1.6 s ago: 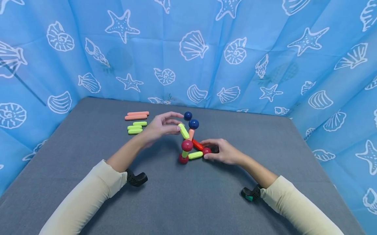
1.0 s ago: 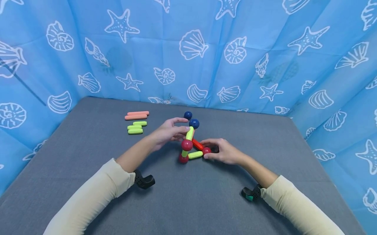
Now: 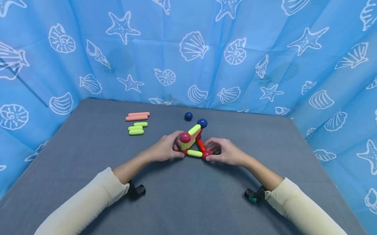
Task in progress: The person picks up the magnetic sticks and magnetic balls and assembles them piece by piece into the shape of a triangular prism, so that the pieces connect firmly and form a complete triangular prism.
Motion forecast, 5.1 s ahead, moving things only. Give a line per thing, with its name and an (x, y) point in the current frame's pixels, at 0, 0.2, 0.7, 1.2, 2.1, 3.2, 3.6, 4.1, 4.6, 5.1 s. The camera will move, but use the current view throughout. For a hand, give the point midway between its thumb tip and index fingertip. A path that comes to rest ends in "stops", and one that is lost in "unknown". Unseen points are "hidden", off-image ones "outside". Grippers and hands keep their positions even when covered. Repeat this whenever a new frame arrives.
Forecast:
short lime magnetic stick: (136, 133) (136, 133) (136, 133) (139, 134) (146, 136) (195, 148) stops
blue magnetic ball: (188, 116) (188, 116) (188, 116) (188, 116) (188, 116) (188, 116) (188, 116) (188, 116) (188, 117) (179, 107)
left hand: (189, 145) (186, 139) (187, 134) (161, 133) (151, 136) (194, 147) (182, 124) (191, 116) (192, 117) (183, 104)
right hand: (208, 153) (207, 158) (211, 137) stops

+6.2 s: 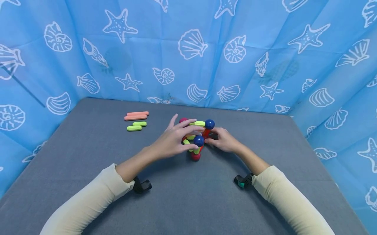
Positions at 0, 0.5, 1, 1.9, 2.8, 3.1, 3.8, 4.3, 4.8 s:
long peach magnetic stick: (135, 117) (135, 117) (135, 117) (147, 117) (186, 142) (189, 140) stops
short lime magnetic stick: (134, 128) (134, 128) (134, 128) (134, 128) (134, 128) (134, 128) (134, 128) (135, 129) (146, 128)
left hand: (204, 139) (183, 119) (132, 110) (147, 107) (183, 127) (186, 123) (173, 128) (139, 125) (149, 126)

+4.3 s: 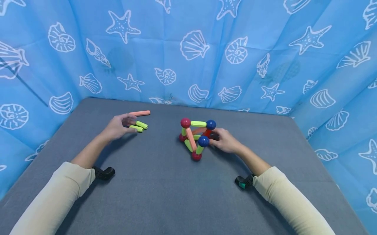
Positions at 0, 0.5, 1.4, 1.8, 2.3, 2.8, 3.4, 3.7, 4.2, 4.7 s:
short lime magnetic stick: (199, 124) (199, 124) (199, 124) (199, 124) (199, 124) (199, 124) (201, 128) (204, 128) stops
short lime magnetic stick: (200, 149) (200, 149) (200, 149) (200, 149) (200, 149) (200, 149) (186, 151) (183, 143) stops
blue magnetic ball: (203, 142) (203, 142) (203, 142) (203, 142) (203, 142) (203, 142) (189, 142) (186, 135) stops
short lime magnetic stick: (137, 129) (148, 128) (192, 135) (194, 134) (194, 132) (193, 131) (190, 130) (193, 126) stops
left hand: (141, 125) (150, 126) (190, 126) (188, 124) (190, 124) (189, 139) (190, 140) (186, 138) (188, 139) (179, 130)
right hand: (209, 137) (209, 137) (209, 137) (209, 137) (209, 137) (209, 138) (210, 150) (214, 149) (204, 133) (204, 133)

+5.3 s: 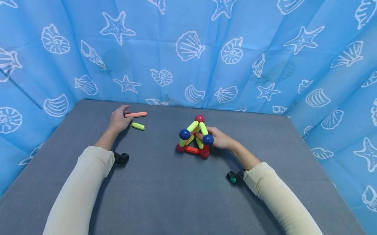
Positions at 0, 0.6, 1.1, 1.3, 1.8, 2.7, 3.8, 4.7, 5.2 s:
long peach magnetic stick: (136, 115) (142, 119) (163, 141) (175, 148) (190, 150) (194, 150) (195, 147) stops
left hand: (135, 111) (139, 113) (159, 133) (171, 140) (185, 140) (188, 137) (194, 137) (178, 134) (140, 127)

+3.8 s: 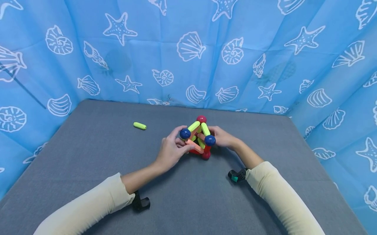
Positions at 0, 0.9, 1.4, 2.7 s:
short lime magnetic stick: (140, 125) (140, 125) (139, 126) (197, 137)
left hand: (195, 137) (179, 133) (142, 127) (200, 137)

